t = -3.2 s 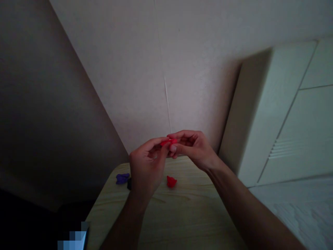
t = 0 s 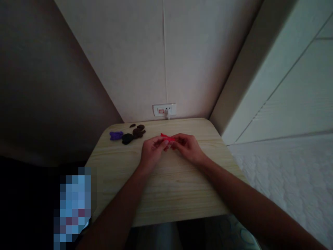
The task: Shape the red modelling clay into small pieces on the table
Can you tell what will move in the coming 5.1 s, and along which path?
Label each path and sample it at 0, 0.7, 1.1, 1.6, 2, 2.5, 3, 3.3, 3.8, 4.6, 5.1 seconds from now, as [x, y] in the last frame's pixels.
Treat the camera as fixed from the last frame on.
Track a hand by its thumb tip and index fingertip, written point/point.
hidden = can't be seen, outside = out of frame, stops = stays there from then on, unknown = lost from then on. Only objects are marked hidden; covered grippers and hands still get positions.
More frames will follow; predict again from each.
right hand: [169, 146]/[168, 143] [172, 140]/[174, 136] [170, 143]/[169, 138] [167, 147]/[164, 139] [172, 142]/[169, 142] [169, 148]/[169, 145] [170, 146]/[170, 149] [170, 147]/[169, 146] [170, 144]/[169, 143] [169, 149]/[171, 143] [173, 141]/[170, 141]

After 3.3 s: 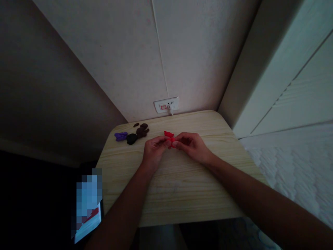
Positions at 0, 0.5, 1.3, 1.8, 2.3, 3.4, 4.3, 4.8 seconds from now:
left hand: [173, 142]/[172, 140] [173, 141]/[172, 141] [173, 141]/[171, 136] [175, 142]/[173, 137] [172, 141]/[172, 137] [172, 139]/[172, 140] [172, 139]/[172, 140] [174, 139]/[170, 134]
right hand: [173, 145]/[172, 144] [173, 142]/[172, 141] [172, 148]/[174, 141] [175, 139]/[173, 138] [171, 147]/[167, 138] [171, 142]/[170, 141] [173, 141]/[172, 138] [173, 142]/[173, 133]

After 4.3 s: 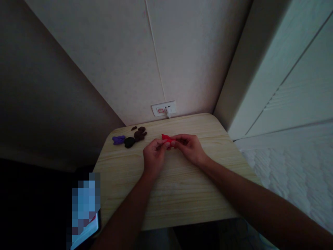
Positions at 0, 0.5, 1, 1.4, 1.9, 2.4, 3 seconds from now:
left hand: [169, 142]/[169, 143] [171, 142]/[167, 136] [169, 142]/[169, 139] [172, 143]/[171, 137] [176, 146]/[174, 139] [169, 140]/[172, 138] [166, 140]/[166, 130]
right hand: [170, 144]/[169, 140] [171, 144]/[170, 136] [169, 148]/[171, 142] [169, 148]/[175, 146] [172, 147]/[174, 150] [170, 147]/[168, 137] [169, 148]/[166, 146]

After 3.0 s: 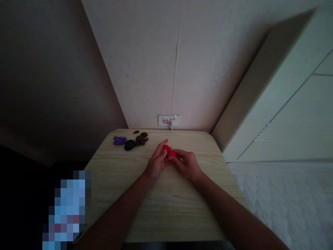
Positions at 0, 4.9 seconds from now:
left hand: [169, 150]/[168, 140] [184, 91]/[202, 90]
right hand: [169, 158]/[166, 155] [200, 101]/[181, 74]

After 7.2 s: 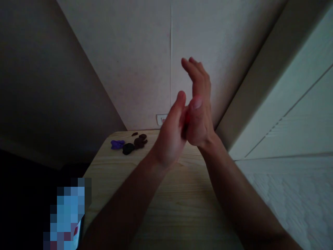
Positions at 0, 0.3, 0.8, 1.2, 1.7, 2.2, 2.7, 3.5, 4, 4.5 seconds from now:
piece of red modelling clay: [187, 117] hidden hidden hidden [207, 111] [208, 104] [220, 106] hidden hidden hidden
left hand: [186, 88]/[205, 90] [146, 71]/[201, 80] unknown
right hand: [194, 103]/[183, 56] [168, 115]/[166, 72] [141, 146]/[145, 67] [212, 89]/[192, 53] [249, 75]/[216, 63] [254, 64]/[213, 63] [263, 58]/[219, 57] [148, 120]/[142, 76] [145, 157]/[130, 87] [107, 184]/[100, 118]

